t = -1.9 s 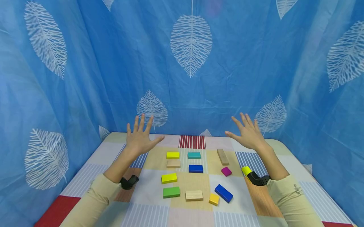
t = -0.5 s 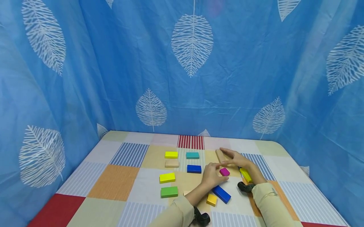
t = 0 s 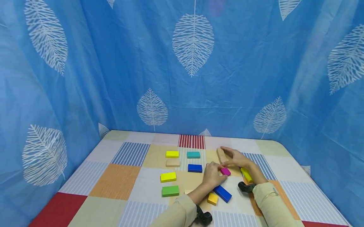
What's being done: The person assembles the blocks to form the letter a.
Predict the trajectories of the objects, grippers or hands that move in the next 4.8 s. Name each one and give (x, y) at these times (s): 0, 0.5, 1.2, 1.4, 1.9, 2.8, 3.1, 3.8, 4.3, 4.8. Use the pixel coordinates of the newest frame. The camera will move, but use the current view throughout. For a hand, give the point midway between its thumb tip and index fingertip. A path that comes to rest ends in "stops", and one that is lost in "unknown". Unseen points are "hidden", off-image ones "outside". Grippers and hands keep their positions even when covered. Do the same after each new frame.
long wooden block: (221, 156) (219, 161) (218, 163) stops
small magenta block: (226, 171) (221, 178) stops
left hand: (226, 174) (222, 180) (220, 179) (220, 178) (220, 177) (220, 176) (220, 176) (220, 177) (220, 177) (219, 173)
right hand: (222, 157) (220, 162) (220, 160) (220, 161) (221, 165) (219, 160) (219, 161) (220, 166) stops

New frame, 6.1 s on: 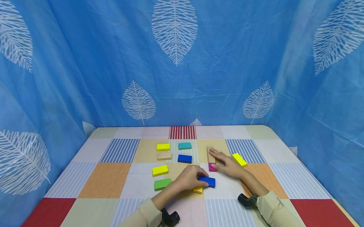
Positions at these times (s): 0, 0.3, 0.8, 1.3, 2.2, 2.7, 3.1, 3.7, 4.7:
blue rectangular block: (208, 182) (210, 182) (212, 184) (212, 181) (213, 178) stops

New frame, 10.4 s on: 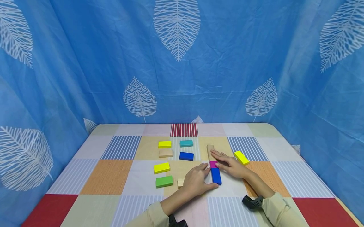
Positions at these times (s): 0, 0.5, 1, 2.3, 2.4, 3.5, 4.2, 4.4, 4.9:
blue rectangular block: (187, 156) (187, 156) (187, 156) (202, 165) stops
teal rectangular block: (187, 143) (187, 143) (187, 143) (187, 143) (187, 143) (187, 143) (195, 144) (199, 146) (200, 148)
left hand: (216, 178) (216, 176) (192, 154) (205, 165) (206, 165) (194, 141) (196, 144) (200, 146) (200, 148)

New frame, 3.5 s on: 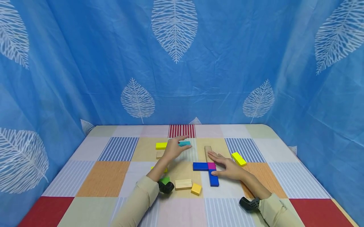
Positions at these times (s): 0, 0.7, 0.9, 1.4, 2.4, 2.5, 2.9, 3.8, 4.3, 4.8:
teal rectangular block: (184, 144) (192, 145) (196, 147) stops
yellow rectangular block: (162, 146) (162, 146) (162, 146) (162, 146) (162, 146) (162, 146) (166, 146) (175, 145) (185, 149) (185, 149)
left hand: (191, 142) (193, 145) (197, 147) (197, 149) (197, 149) (197, 149) (181, 138) (175, 146) (185, 149) (186, 149)

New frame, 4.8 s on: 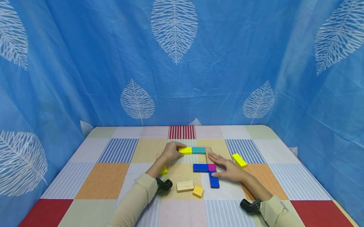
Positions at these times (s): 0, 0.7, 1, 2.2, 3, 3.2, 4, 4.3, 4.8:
tan wooden block: (163, 156) (163, 156) (163, 156) (186, 168) stops
left hand: (186, 151) (177, 145) (168, 150) (188, 169) stops

